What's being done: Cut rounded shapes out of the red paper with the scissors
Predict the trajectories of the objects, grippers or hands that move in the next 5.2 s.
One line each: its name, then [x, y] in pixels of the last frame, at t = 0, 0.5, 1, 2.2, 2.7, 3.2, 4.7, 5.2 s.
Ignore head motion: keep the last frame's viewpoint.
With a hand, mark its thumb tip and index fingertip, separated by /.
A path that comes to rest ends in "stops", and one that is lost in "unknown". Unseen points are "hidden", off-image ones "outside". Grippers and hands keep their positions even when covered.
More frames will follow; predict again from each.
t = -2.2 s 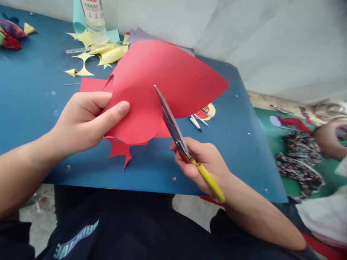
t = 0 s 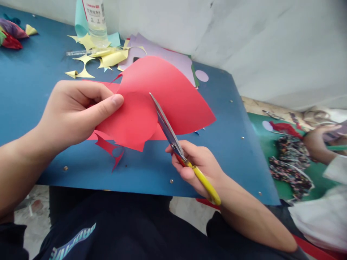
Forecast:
scissors with yellow and red handles: [180, 154] [180, 154] [181, 155] [180, 155] [187, 141] [179, 141] [175, 145] [176, 145]
red paper with rounded cutouts: [149, 103] [150, 103] [149, 107] [147, 110] [168, 81] [159, 90] [145, 113] [147, 110]
left hand: [125, 101]/[119, 113] [126, 105]/[115, 120] [128, 97]/[114, 107] [126, 96]/[114, 106] [135, 122]/[130, 124] [139, 109]/[146, 119] [141, 125]/[116, 142] [139, 121]/[118, 141]
right hand: [181, 174]/[167, 156] [182, 176]/[168, 157] [181, 177]/[169, 158] [182, 177]/[169, 159] [188, 151]/[173, 147] [187, 147]/[168, 151] [177, 152]/[166, 154] [176, 153]/[167, 155]

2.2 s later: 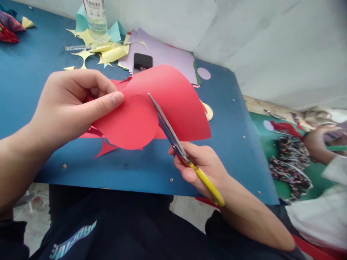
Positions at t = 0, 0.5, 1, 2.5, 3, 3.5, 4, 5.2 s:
scissors with yellow and red handles: [182, 154] [188, 140] [181, 140] [176, 143] stops
red paper with rounded cutouts: [147, 107] [171, 77] [160, 86] [146, 110] stops
left hand: [126, 92]/[114, 103] [135, 119]/[130, 121] [140, 107]/[146, 117] [142, 123]/[115, 141] [140, 119]/[118, 139] [137, 116]/[119, 134] [133, 115]/[119, 125] [138, 117]/[121, 126]
right hand: [183, 177]/[170, 157] [190, 150]/[173, 146] [189, 146]/[169, 150] [179, 151]/[166, 153] [178, 152]/[167, 154] [177, 154]/[167, 154] stops

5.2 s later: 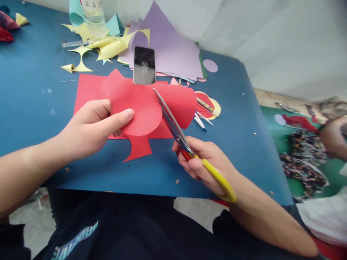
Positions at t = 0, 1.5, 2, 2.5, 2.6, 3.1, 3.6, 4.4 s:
red paper with rounded cutouts: [149, 107] [147, 100] [146, 110] [146, 112] [146, 113] [146, 112] [145, 110] [141, 108]
left hand: [141, 118]/[123, 128] [135, 107]/[122, 123] [144, 121]/[126, 129] [139, 116]/[123, 131] [141, 118]/[128, 131] [139, 117]/[130, 132] [135, 113]/[130, 128] [132, 109]/[133, 120]

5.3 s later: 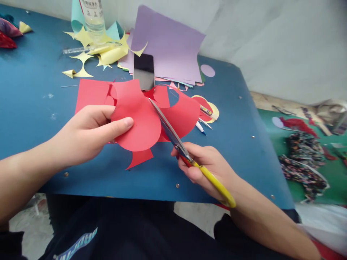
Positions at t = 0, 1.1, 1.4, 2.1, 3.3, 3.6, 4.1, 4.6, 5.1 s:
left hand: [136, 121]/[130, 136] [136, 121]/[137, 135] [136, 120]/[138, 133] [134, 117]/[137, 128] [132, 114]/[138, 124] [133, 115]/[139, 126] [137, 121]/[138, 133] [137, 119]/[139, 130] [133, 117]/[139, 127]
right hand: [185, 172]/[173, 160] [185, 174]/[174, 161] [187, 174]/[174, 161] [189, 177]/[175, 162] [188, 178]/[175, 162] [188, 178]/[174, 163] [190, 181]/[175, 165] [190, 182]/[176, 165] [194, 187]/[177, 166]

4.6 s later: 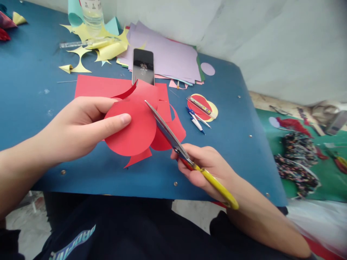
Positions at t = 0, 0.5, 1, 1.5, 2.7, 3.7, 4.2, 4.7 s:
scissors with yellow and red handles: [185, 157] [186, 158] [186, 158] [185, 158] [185, 160] [181, 159] stops
red paper with rounded cutouts: [138, 121] [138, 120] [138, 120] [139, 123] [140, 125] [139, 126] stops
left hand: [135, 116]/[137, 128] [132, 114]/[137, 125] [130, 111]/[134, 122] [133, 117]/[133, 133] [135, 120]/[126, 139] [133, 124]/[115, 143] [135, 127]/[115, 141] [131, 131]/[115, 143]
right hand: [188, 180]/[174, 164] [192, 185]/[175, 164] [191, 187]/[175, 164] [188, 181]/[171, 164] [189, 184]/[174, 166] [177, 177]/[172, 163] [180, 181]/[171, 162] [172, 180]/[169, 162]

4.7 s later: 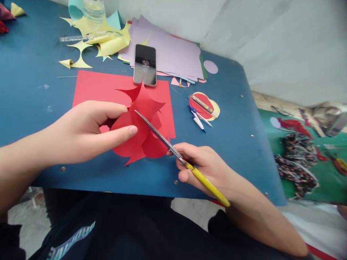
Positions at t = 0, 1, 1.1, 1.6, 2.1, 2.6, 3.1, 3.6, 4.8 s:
left hand: [132, 128]/[115, 140] [131, 130]/[108, 138] [133, 130]/[110, 139] [131, 129]/[112, 139] [132, 128]/[111, 137] [131, 130]/[108, 138] [130, 130]/[108, 137] [130, 130]/[105, 137] [130, 131]/[103, 137]
right hand: [173, 178]/[169, 161] [170, 178]/[167, 160] [170, 179]/[168, 160] [168, 179]/[168, 160] [171, 180]/[168, 160] [170, 178]/[169, 159] [165, 177]/[170, 162] [165, 175]/[171, 161] [161, 171]/[175, 163]

